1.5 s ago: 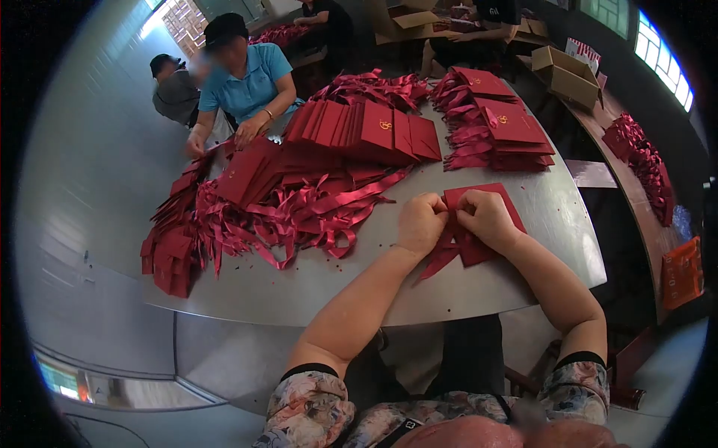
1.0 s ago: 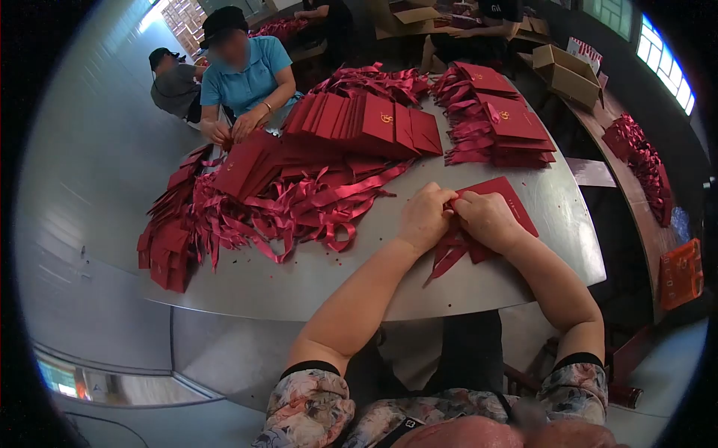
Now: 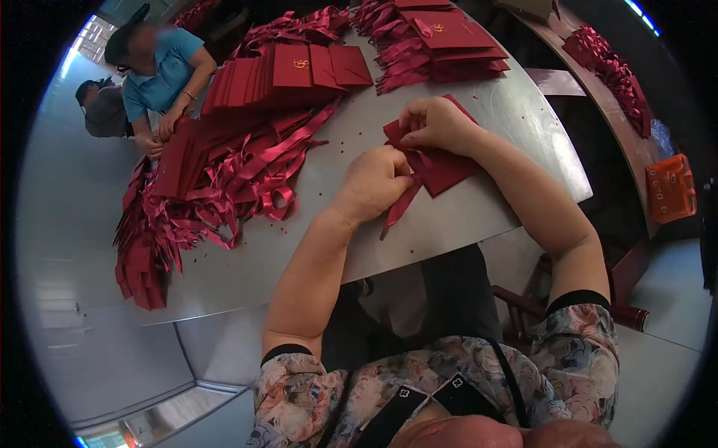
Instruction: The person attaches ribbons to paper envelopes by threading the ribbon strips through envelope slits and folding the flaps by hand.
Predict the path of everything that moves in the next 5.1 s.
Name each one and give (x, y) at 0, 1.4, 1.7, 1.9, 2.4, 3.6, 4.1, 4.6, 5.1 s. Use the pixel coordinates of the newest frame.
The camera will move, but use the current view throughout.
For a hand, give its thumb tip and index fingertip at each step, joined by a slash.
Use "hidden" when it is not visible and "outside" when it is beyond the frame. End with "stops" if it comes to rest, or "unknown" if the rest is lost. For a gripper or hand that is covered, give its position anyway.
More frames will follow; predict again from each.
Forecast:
red paper envelope with gold logo: (435, 147) (453, 143) (448, 143) (444, 143) (447, 133) (369, 107) (386, 82) (394, 51) (428, 31)
red satin ribbon: (405, 197) (406, 193) (406, 194) (405, 195) (400, 183) (374, 180) (374, 158) (392, 128) (400, 56)
left hand: (408, 183)/(403, 174) (409, 151)/(407, 143) (402, 148)/(399, 143) (404, 151)/(401, 145) (400, 145)/(397, 140) (356, 115)/(369, 103) (345, 109)/(364, 120) (326, 106)/(340, 116) (343, 117)/(351, 122)
right hand: (406, 144)/(407, 128) (405, 118)/(406, 121) (407, 120)/(408, 123) (405, 119)/(406, 122) (408, 119)/(400, 101) (405, 145)/(379, 101) (414, 122)/(387, 98) (432, 87)/(404, 65) (455, 44)/(425, 27)

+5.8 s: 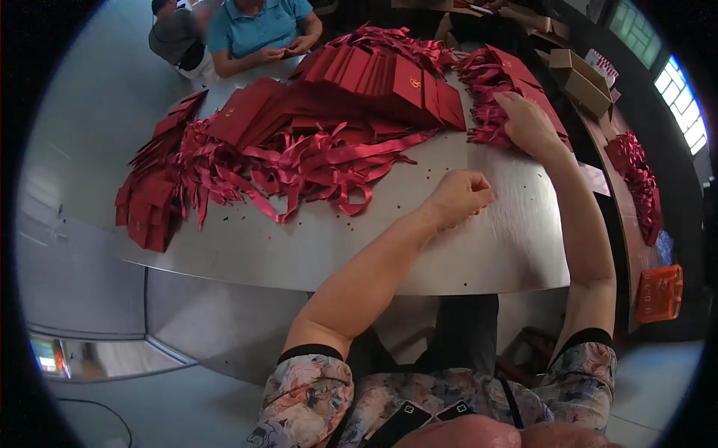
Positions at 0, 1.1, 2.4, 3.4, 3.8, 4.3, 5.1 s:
red paper envelope with gold logo: (427, 95) (424, 90) (445, 48) (488, 220) (501, 199) (462, 240) (485, 219)
red satin ribbon: hidden hidden hidden hidden (350, 158) (317, 144) (418, 193)
left hand: (495, 193)/(487, 200) (494, 172)/(472, 182) (493, 179)/(479, 184) (478, 261)/(470, 249) (475, 245)/(475, 230) (468, 222)/(469, 205) (402, 156)/(432, 161)
right hand: (510, 119)/(497, 92) (441, 117)/(441, 92) (470, 60)/(468, 56) (502, 231)/(502, 218) (360, 152)/(354, 148) (323, 118)/(323, 118) (435, 185)/(431, 171)

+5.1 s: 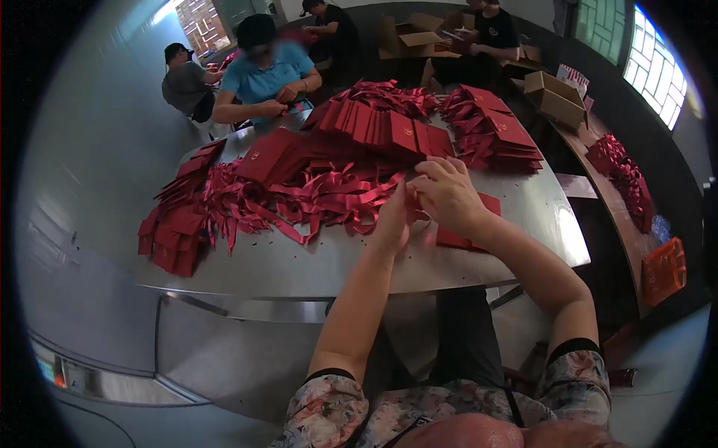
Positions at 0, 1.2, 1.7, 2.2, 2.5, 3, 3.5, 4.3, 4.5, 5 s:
red paper envelope with gold logo: (469, 222) (469, 222) (467, 219) (469, 210) (467, 204) (469, 205) stops
red satin ribbon: (413, 204) (556, 211) (539, 240) (553, 233) (536, 221) (539, 217) stops
left hand: (398, 179)/(421, 181) (432, 206)/(433, 206) (445, 186)/(447, 190) (445, 185)/(445, 182) (445, 177)/(447, 174) (446, 179)/(454, 178) (450, 181)/(458, 179) stops
right hand: (424, 194)/(420, 184) (543, 140)/(540, 139) (486, 210)/(485, 207) (478, 192)/(476, 187) (462, 180)/(462, 174) (466, 186)/(464, 183) (463, 183)/(463, 184) (466, 181)/(471, 179) (465, 182)/(468, 181) (465, 186)/(470, 183)

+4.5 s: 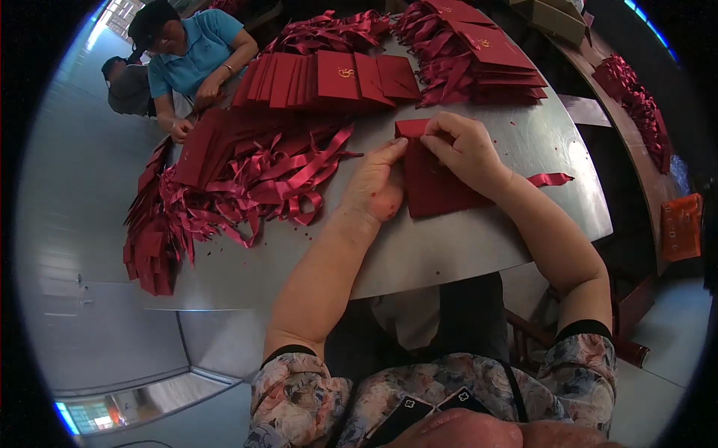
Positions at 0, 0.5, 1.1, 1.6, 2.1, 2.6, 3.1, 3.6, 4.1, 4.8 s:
red paper envelope with gold logo: (441, 170) (445, 172) (453, 185) (452, 181) (449, 174) (450, 176) (455, 179) (460, 184) (449, 178) (434, 168)
red satin ribbon: (538, 180) (542, 180) (539, 183) (524, 179) (542, 177) (538, 179) (518, 175) (541, 174) (434, 153) (439, 148)
left hand: (404, 139)/(415, 132) (407, 139)/(413, 135) (419, 155)/(423, 155) (422, 153)/(424, 150) (407, 147)/(409, 145) (411, 147)/(417, 144) (414, 153)/(418, 149) (420, 160)/(429, 150) (405, 160)/(409, 158) (349, 152)/(350, 150)
right hand: (427, 137)/(432, 134) (429, 143)/(435, 137) (430, 159)/(436, 153) (435, 154)/(435, 146) (433, 135)/(437, 137) (428, 145)/(433, 140) (429, 159)/(432, 154) (431, 155)/(428, 153) (447, 165)/(449, 145) (482, 164)/(469, 135)

